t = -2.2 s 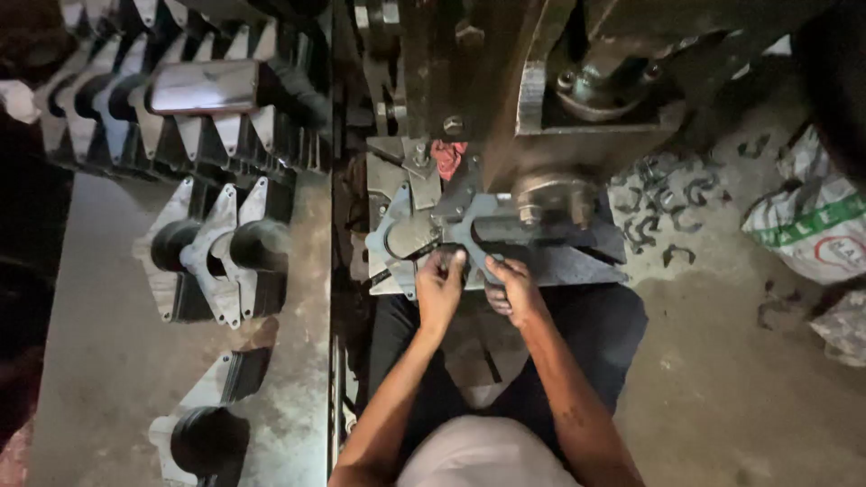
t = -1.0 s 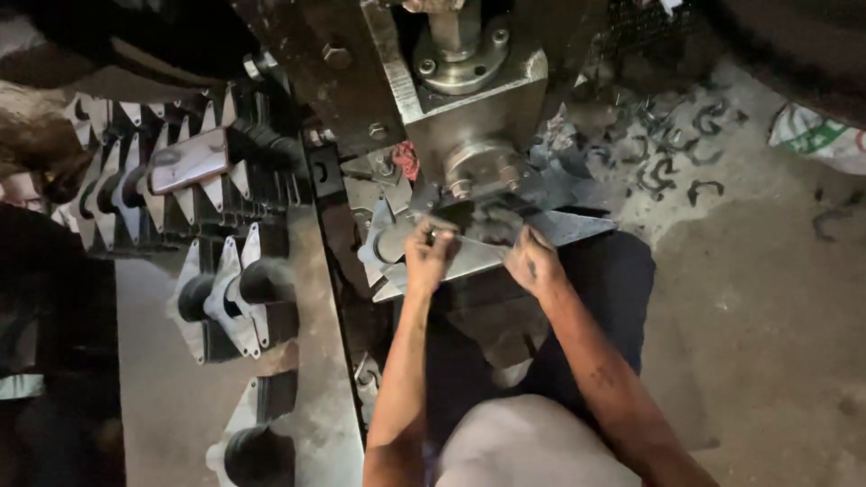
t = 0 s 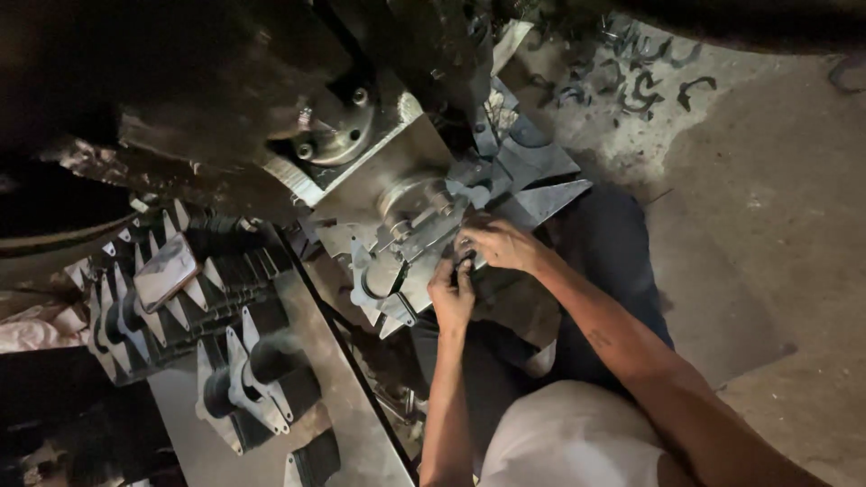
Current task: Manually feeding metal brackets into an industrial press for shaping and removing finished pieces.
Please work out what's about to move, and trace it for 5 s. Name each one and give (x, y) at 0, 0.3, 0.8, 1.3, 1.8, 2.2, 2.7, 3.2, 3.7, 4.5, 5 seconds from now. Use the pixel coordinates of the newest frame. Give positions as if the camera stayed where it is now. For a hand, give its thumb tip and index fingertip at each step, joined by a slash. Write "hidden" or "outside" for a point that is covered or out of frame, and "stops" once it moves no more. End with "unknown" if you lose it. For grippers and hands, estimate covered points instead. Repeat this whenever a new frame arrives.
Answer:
flat steel bracket with curved notch: (457, 245) (462, 230) (456, 201) (438, 214) (441, 218) (447, 218) (533, 160) hidden hidden hidden hidden
flat steel bracket with curved notch: (361, 294) (361, 294) (361, 294) (361, 294) (361, 294) (361, 294) (355, 292) (416, 257) (411, 251) (458, 242) (458, 244)
left hand: (464, 262)/(462, 260) (467, 268)/(462, 255) (449, 233)/(427, 236) (430, 248)/(417, 254) (427, 247)/(415, 250) (372, 275)/(349, 281) (364, 287)/(360, 294) (420, 254)/(433, 271) (426, 266)/(430, 274) (436, 241)/(440, 241) (469, 261)/(465, 264)
right hand: (470, 249)/(462, 243) (467, 233)/(468, 182) (483, 226)/(493, 197) (478, 217)/(470, 204) (479, 212)/(476, 204) (470, 221)/(479, 205) (555, 167)/(554, 170) (457, 256)/(458, 266) (452, 244)/(455, 255) (500, 243)/(493, 246) (489, 246)/(471, 239)

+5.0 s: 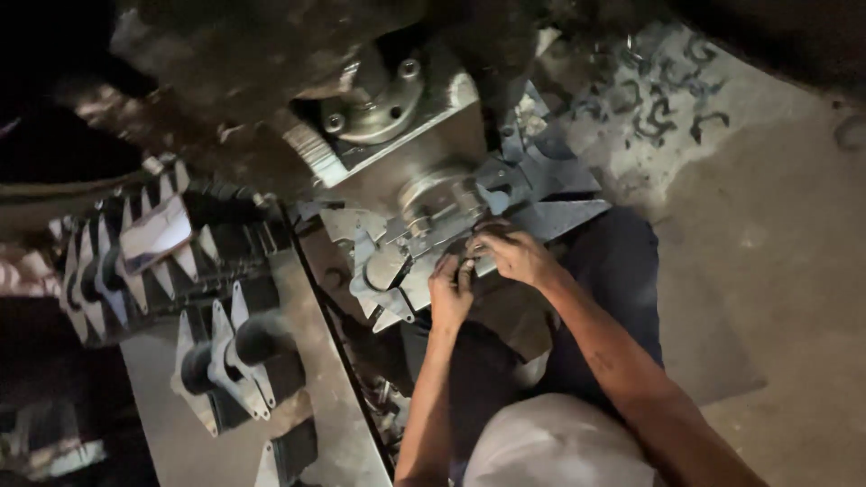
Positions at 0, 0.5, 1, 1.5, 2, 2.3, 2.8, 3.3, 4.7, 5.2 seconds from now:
flat steel bracket with curved notch: (461, 243) (470, 246) (496, 235) (451, 233) (425, 231) (422, 229) (428, 252) (514, 207) hidden hidden
flat steel bracket with curved notch: (360, 285) (360, 285) (360, 285) (360, 285) (360, 285) (360, 285) (360, 285) (365, 277) (449, 244) (464, 248)
left hand: (469, 262)/(465, 264) (467, 262)/(464, 260) (475, 234)/(484, 206) (441, 249)/(425, 247) (436, 243)/(430, 249) (436, 245)/(427, 249) (426, 248)/(418, 249) (344, 281)/(352, 290) (451, 274)/(426, 262) (433, 241)/(437, 239)
right hand: (492, 249)/(475, 239) (480, 243)/(472, 225) (510, 230)/(516, 209) (498, 222)/(489, 209) (494, 214)/(496, 205) (493, 213)/(498, 206) (488, 214)/(498, 203) (551, 186)/(552, 176) (498, 226)/(470, 253) (506, 236)/(496, 237)

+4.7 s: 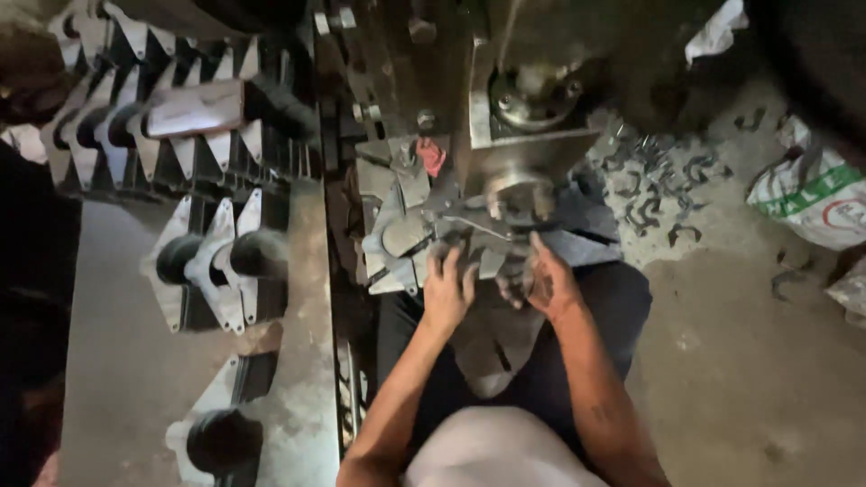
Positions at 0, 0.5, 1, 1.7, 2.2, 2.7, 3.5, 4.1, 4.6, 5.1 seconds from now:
flat steel bracket with curved notch: (484, 237) (486, 249) (488, 250) (506, 239) (523, 220) (500, 221) (498, 219) (494, 217) hidden hidden
flat steel bracket with curved notch: (374, 243) (374, 243) (374, 243) (374, 243) (374, 243) (374, 243) (374, 243) (377, 246) (444, 242) (464, 247)
left hand: (472, 266)/(457, 246) (462, 232)/(465, 231) (482, 268)/(487, 258) (490, 270)/(487, 261) (500, 239)/(504, 216) (469, 243)/(464, 242) (469, 242)/(466, 241) (382, 242)/(354, 243) (435, 252)/(422, 253) (465, 241)/(462, 257)
right hand: (538, 236)/(501, 252) (528, 253)/(519, 250) (516, 260)/(506, 252) (516, 243)/(547, 203) (528, 249)/(549, 226) (537, 240)/(536, 228) (535, 233)/(536, 223) (520, 229)/(532, 218) (559, 257)/(550, 259) (494, 264)/(487, 273)

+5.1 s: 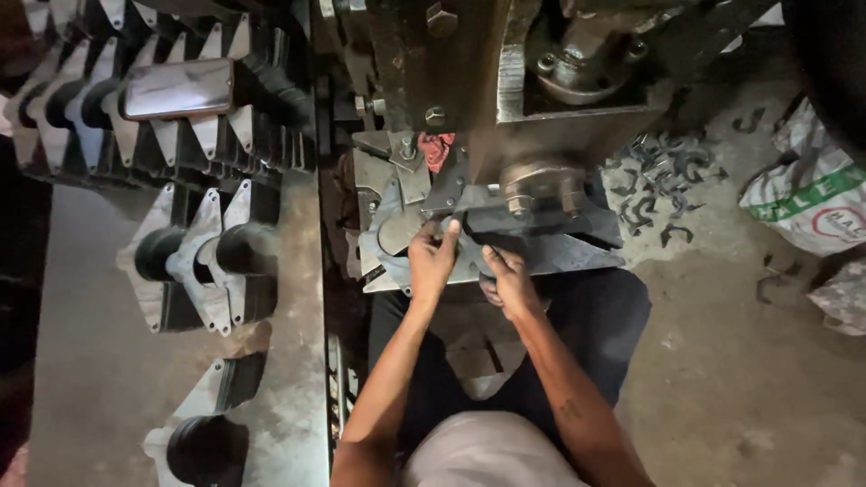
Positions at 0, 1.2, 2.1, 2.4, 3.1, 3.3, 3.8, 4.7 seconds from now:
flat steel bracket with curved notch: (455, 230) (484, 241) (491, 245) (493, 245) (529, 221) (512, 205) (499, 216) (498, 216)
left hand: (456, 223)/(452, 240) (460, 227)/(462, 229) (495, 261)/(502, 244) (497, 265)/(503, 250) (512, 229)/(530, 206) (491, 236)/(475, 217) (467, 254)/(460, 248) (465, 235)/(459, 231)
right hand: (485, 249)/(477, 257) (522, 252)/(507, 263) (506, 258)/(497, 236) (502, 256)/(499, 234) (529, 242)/(543, 224) (531, 245)/(550, 225) (535, 244)/(535, 229) (528, 233)/(530, 220)

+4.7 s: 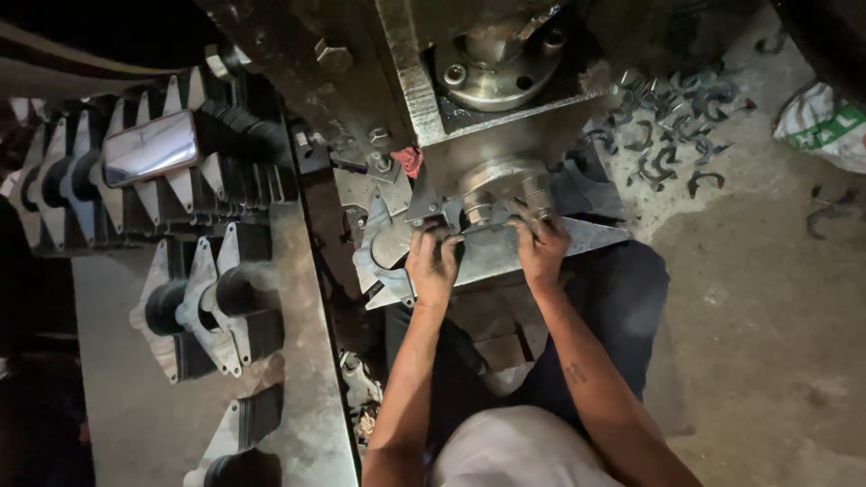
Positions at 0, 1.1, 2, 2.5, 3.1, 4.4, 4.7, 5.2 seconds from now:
flat steel bracket with curved notch: (480, 210) (585, 184) hidden hidden hidden hidden hidden hidden
flat steel bracket with curved notch: (363, 257) (367, 249) (439, 222) (437, 227) (481, 226) (479, 242) (490, 240) (514, 213)
left hand: (453, 234)/(445, 232) (370, 250)/(353, 261) (439, 230)/(441, 249) (450, 252)/(446, 256) (447, 236)/(451, 221) (476, 263)/(477, 260) (484, 267)/(485, 258) (499, 238)/(513, 213)
right hand: (516, 220)/(516, 207) (631, 178)/(625, 181) (474, 243)/(475, 256) (475, 235)/(473, 250) (523, 223)/(506, 222) (493, 257)/(487, 250) (491, 246)/(493, 219) (517, 234)/(530, 210)

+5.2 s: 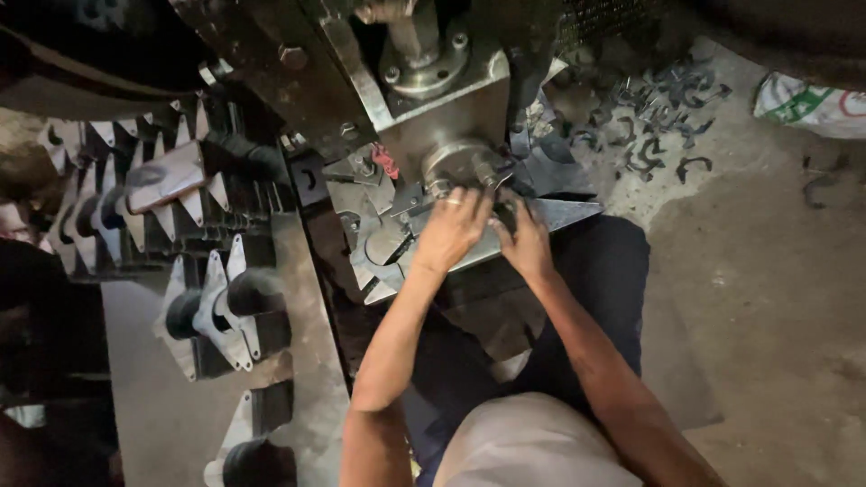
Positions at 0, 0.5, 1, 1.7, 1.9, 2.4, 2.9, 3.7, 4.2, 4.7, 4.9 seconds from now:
flat steel bracket with curved notch: (489, 198) (458, 198) (457, 197) (461, 201) (550, 164) hidden hidden hidden hidden hidden hidden
flat steel bracket with curved notch: (360, 257) (360, 257) (360, 257) (360, 257) (362, 249) (424, 249) (427, 223) (458, 229) stops
left hand: (479, 223)/(488, 198) (443, 234)/(426, 233) (434, 228)/(432, 228) (368, 244)/(345, 230) (354, 250)/(345, 258) (429, 252)/(416, 257) (432, 245)/(433, 252) (445, 263)/(423, 244) (432, 225)/(436, 223) (460, 253)/(461, 246) (457, 254)/(455, 252)
right hand: (496, 219)/(506, 196) (495, 217)/(493, 205) (498, 210)/(491, 196) (493, 202)/(502, 196) (576, 156)/(579, 165) (461, 285)/(450, 287) (464, 237)/(466, 251) (492, 237)/(463, 268) (513, 231)/(511, 246) (479, 243)/(469, 232) (471, 245)/(465, 235)

